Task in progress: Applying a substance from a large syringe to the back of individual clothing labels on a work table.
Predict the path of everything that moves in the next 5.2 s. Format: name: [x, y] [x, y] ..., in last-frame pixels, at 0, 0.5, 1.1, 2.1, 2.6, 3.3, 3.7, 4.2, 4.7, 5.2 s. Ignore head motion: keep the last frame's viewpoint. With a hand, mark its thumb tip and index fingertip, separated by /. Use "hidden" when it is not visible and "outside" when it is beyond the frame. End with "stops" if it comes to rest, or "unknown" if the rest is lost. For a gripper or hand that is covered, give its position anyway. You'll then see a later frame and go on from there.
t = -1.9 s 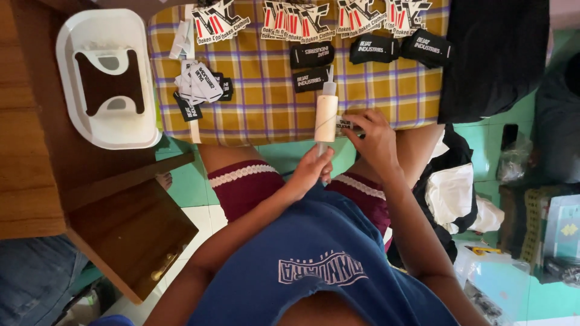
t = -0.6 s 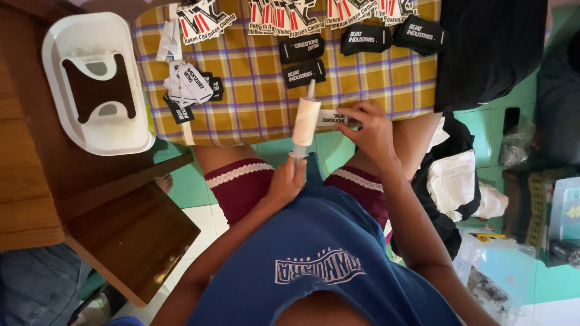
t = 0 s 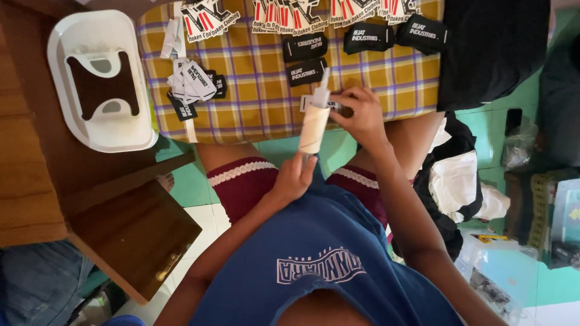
large syringe with cardboard tube: [314, 128] [310, 120] [327, 111] [331, 112] [279, 104] [313, 112] [261, 127] [222, 68] [233, 68] [236, 68]
black clothing label with white back: [319, 103] [331, 107] [312, 105] [313, 105] [321, 104] [332, 105] [320, 107] [312, 107] [323, 65] [336, 87]
left hand: [317, 160]/[309, 153] [307, 157]/[299, 156] [326, 143]/[321, 139] [329, 145]/[319, 136] [285, 147]/[281, 149] [311, 148]/[307, 151] [270, 152]/[271, 143] [249, 99]/[258, 108] [255, 103]/[247, 90] [256, 104]/[254, 92]
right hand: [330, 113]/[330, 100] [335, 109]/[333, 98] [338, 111]/[340, 101] [336, 110]/[341, 104] [333, 111]/[333, 97] [333, 112]/[335, 99] [332, 122]/[333, 104] [331, 105]/[330, 102] [318, 70]/[316, 61] [339, 76]/[325, 82]

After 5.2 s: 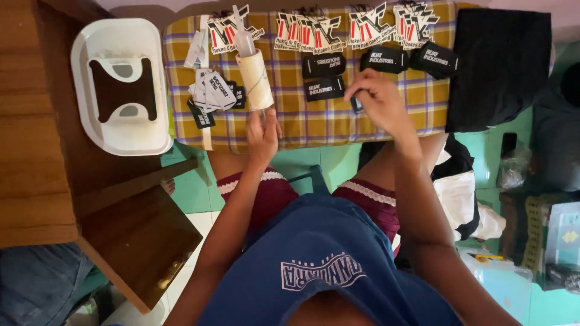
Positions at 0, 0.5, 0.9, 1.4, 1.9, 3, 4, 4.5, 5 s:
large syringe with cardboard tube: [256, 80] [254, 79] [255, 76] [255, 75] [256, 76] [263, 77] [359, 106] [391, 101] [403, 97]
black clothing label with white back: [356, 103] [342, 108] [336, 115] [323, 92] [323, 91] stops
left hand: [273, 115]/[271, 103] [277, 113]/[265, 100] [271, 110]/[266, 94] [270, 111]/[266, 94] [271, 111]/[268, 94] [277, 114]/[276, 102] [350, 153]/[347, 136] [249, 104]/[239, 92] [233, 99]/[229, 97]
right hand: [358, 93]/[344, 98] [344, 124]/[354, 104] [343, 124]/[343, 107] [332, 94]/[331, 83] [326, 99]/[327, 84] [308, 110]/[309, 93] [355, 115]/[350, 99] [390, 108]/[389, 104] [392, 107]/[405, 96]

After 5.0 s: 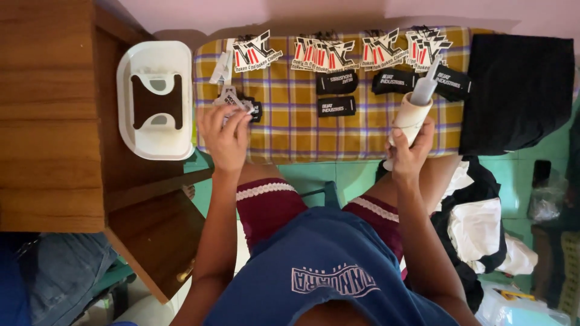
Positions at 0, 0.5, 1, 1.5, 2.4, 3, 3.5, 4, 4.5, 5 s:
large syringe with cardboard tube: [411, 118] [414, 131] [417, 134] [419, 134] [416, 148] [397, 134] [399, 136] [388, 139] [354, 152] [358, 149]
black clothing label with white back: hidden [305, 119] [226, 102] [293, 114] [345, 145] [354, 142] [359, 136] [356, 139] [368, 138] [370, 136]
black clothing label with white back: hidden [303, 108] [231, 96] stops
left hand: [249, 114]/[246, 112] [292, 109]/[292, 103] [224, 101]/[226, 100] [278, 116]/[280, 110] [350, 150]/[341, 140] [364, 153]/[356, 135] [350, 141]/[354, 127] [347, 144]/[345, 139] stops
right hand: [399, 127]/[413, 117] [405, 140]/[412, 133] [408, 143]/[414, 137] [406, 145]/[421, 137] [404, 160]/[416, 150] [387, 146]/[399, 134] [389, 146]/[400, 136] [373, 159]/[393, 140] [352, 171]/[353, 170] [349, 181]/[363, 164]

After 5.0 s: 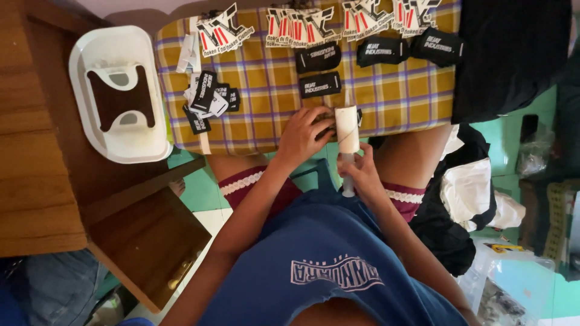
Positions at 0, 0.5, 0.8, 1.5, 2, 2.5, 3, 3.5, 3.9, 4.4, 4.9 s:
large syringe with cardboard tube: [347, 130] [351, 130] [388, 135] [378, 128] [362, 130] [371, 128] [352, 134] [371, 130] [360, 131] [411, 134] [359, 127]
black clothing label with white back: [359, 118] [335, 125] [346, 122] [346, 123] [339, 125] [345, 122] [335, 126] [344, 125] [339, 127] [344, 127] [337, 128]
right hand: [340, 165]/[354, 146] [345, 160]/[342, 163] [371, 158]/[363, 166] [378, 156]/[365, 160] [367, 158]/[355, 163] [375, 155]/[362, 160] [355, 159]/[346, 165] [374, 157]/[365, 164] [359, 159]/[352, 161] [392, 160]/[384, 159] [355, 155]/[351, 156]

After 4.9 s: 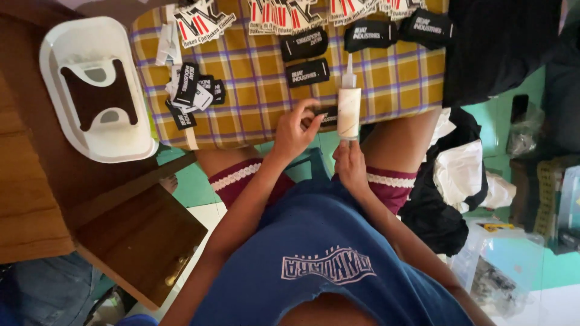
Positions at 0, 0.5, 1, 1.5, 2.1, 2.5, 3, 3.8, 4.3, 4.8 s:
large syringe with cardboard tube: [349, 113] [349, 109] [348, 98] [349, 110] [318, 121] [316, 128] [306, 128] [331, 108] [330, 102] [330, 103]
black clothing label with white back: [326, 116] [334, 117] [341, 118] [347, 118] hidden hidden hidden [322, 120] stops
left hand: [321, 115]/[319, 103] [347, 115]/[349, 102] [373, 123]/[373, 118] [335, 116]/[323, 103] [347, 138]/[341, 123] [335, 156]/[325, 88] [324, 157]/[325, 104] [320, 123]/[317, 97] [336, 131]/[322, 124] [316, 120]/[316, 125]
right hand: [346, 143]/[342, 144] [345, 142]/[341, 146] [345, 151]/[342, 145] [346, 138]/[341, 148] [322, 154]/[332, 156] [323, 152]/[328, 156] [325, 146]/[332, 140] [330, 142]/[332, 132] [341, 135]/[337, 124] [347, 132]/[336, 125]

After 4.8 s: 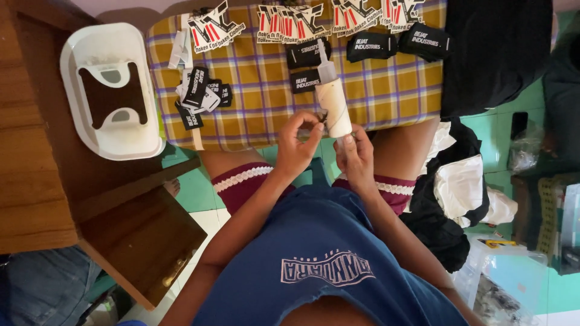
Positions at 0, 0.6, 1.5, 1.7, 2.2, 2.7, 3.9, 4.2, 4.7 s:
large syringe with cardboard tube: [333, 107] [365, 103] [312, 128] [313, 129] [319, 121] [308, 129] [292, 143] [306, 122] [288, 139]
black clothing label with white back: [323, 119] [308, 108] [295, 133] [298, 138] [304, 139] [299, 145] [298, 130] [291, 141] [289, 127]
left hand: [320, 120]/[319, 126] [290, 108]/[289, 113] [293, 130]/[294, 126] [294, 136]/[297, 131] [293, 146]/[297, 139] [292, 147]/[295, 142] [283, 149]/[282, 144] [280, 149]/[281, 145] [279, 149]/[278, 152]
right hand: [349, 135]/[338, 129] [378, 132]/[345, 130] [317, 156]/[314, 155] [315, 153]/[326, 167] [334, 142]/[346, 143] [328, 146]/[334, 144] [314, 159]/[322, 159] [326, 141]/[335, 143] [313, 154]/[322, 155]

